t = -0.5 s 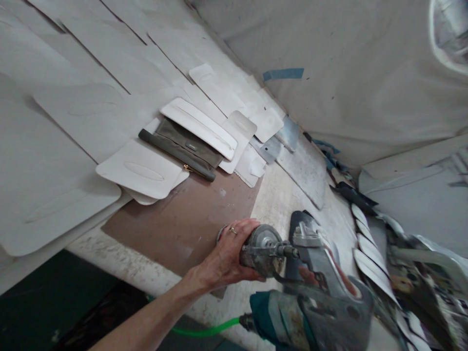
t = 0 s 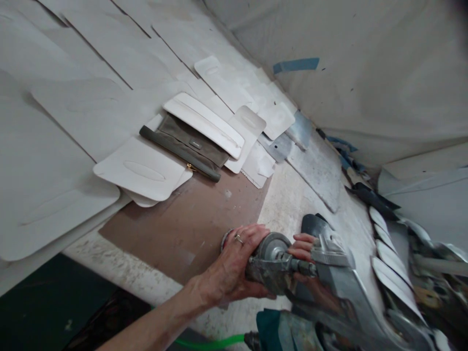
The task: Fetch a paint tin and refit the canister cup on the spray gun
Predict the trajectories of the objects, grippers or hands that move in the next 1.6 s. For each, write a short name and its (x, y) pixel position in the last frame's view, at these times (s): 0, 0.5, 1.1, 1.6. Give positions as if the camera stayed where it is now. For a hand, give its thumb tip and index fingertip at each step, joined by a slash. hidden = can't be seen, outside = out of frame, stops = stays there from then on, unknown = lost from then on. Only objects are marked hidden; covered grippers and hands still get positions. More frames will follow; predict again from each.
metal spray gun with canister cup: (309, 278) (322, 292) (331, 309) (321, 293)
left hand: (277, 302)/(272, 233) (281, 311)/(268, 231) (309, 279)/(287, 237) (340, 264)/(303, 248)
right hand: (287, 271)/(285, 254) (306, 276)/(297, 264) (348, 281)/(342, 236) (325, 233)/(305, 242)

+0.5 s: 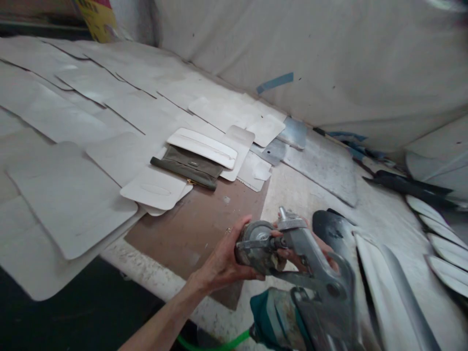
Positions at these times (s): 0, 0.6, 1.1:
metal spray gun with canister cup: (296, 263) (298, 273) (290, 261)
left hand: (265, 287)/(250, 220) (269, 245)/(262, 221) (289, 227)/(276, 228)
right hand: (277, 249)/(270, 240) (307, 244)/(303, 210) (287, 210)/(275, 221)

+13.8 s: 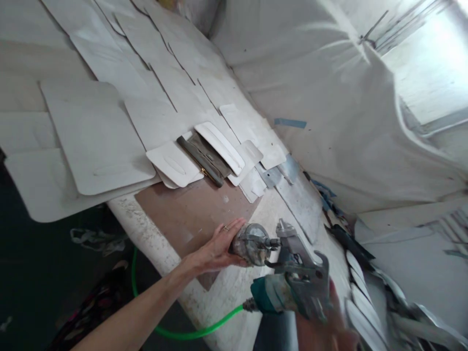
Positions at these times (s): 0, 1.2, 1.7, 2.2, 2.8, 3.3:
metal spray gun with canister cup: (284, 263) (282, 279) (262, 258) (261, 248) (264, 247) (268, 255)
left hand: (247, 269)/(247, 222) (257, 295)/(250, 240) (236, 291)/(240, 257) (234, 258)/(234, 238) (230, 248)/(231, 226) (239, 275)/(248, 227)
right hand: (330, 313)/(312, 274) (287, 329)/(272, 287) (298, 289)/(285, 262) (285, 256)/(275, 238) (288, 256)/(277, 240) (288, 271)/(280, 252)

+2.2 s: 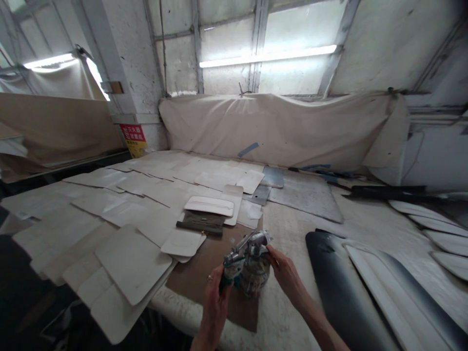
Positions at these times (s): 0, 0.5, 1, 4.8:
metal spray gun with canister cup: (249, 261) (249, 259) (251, 263) (264, 251)
left hand: (227, 279)/(227, 266) (224, 274)/(222, 260) (237, 288)/(231, 254) (259, 272)/(246, 243)
right hand: (268, 255)/(262, 248) (268, 255)/(262, 248) (273, 265)/(279, 255) unknown

